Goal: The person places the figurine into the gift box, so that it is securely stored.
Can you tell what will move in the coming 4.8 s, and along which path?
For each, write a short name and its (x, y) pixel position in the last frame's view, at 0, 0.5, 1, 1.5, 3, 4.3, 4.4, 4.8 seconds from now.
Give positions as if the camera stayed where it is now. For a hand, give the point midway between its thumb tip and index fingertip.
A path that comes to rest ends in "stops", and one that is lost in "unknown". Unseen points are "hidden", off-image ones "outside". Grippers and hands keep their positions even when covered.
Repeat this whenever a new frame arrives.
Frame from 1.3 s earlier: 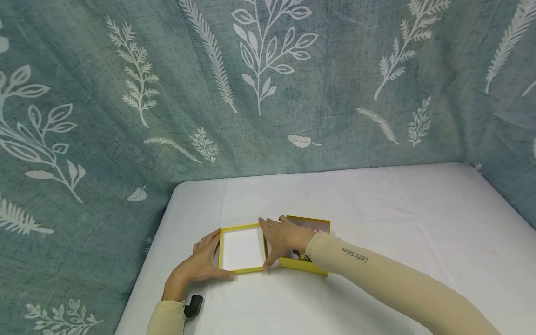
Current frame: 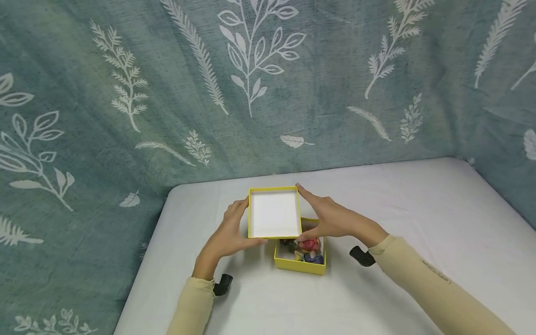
yellow gift box lid: (275, 213) (289, 217) (295, 216) (294, 214) (297, 207) (303, 215) (304, 216) (302, 223)
left hand: (267, 216) (280, 218) (285, 220) (284, 218) (276, 212) (284, 227) (287, 225) (287, 232)
right hand: (303, 209) (317, 213) (322, 207) (324, 206) (329, 218) (333, 225) (332, 223) (328, 229)

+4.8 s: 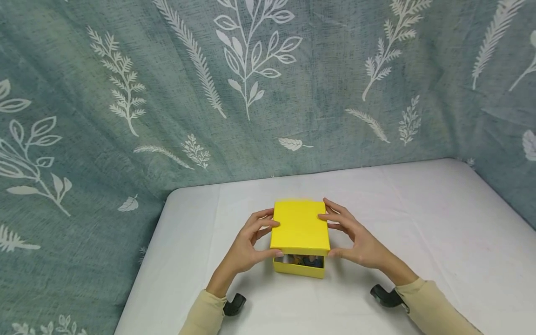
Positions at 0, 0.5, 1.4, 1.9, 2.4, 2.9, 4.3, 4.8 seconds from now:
yellow gift box lid: (300, 226) (296, 236) (299, 242) stops
left hand: (286, 235) (283, 245) (289, 250) stops
right hand: (327, 232) (321, 243) stops

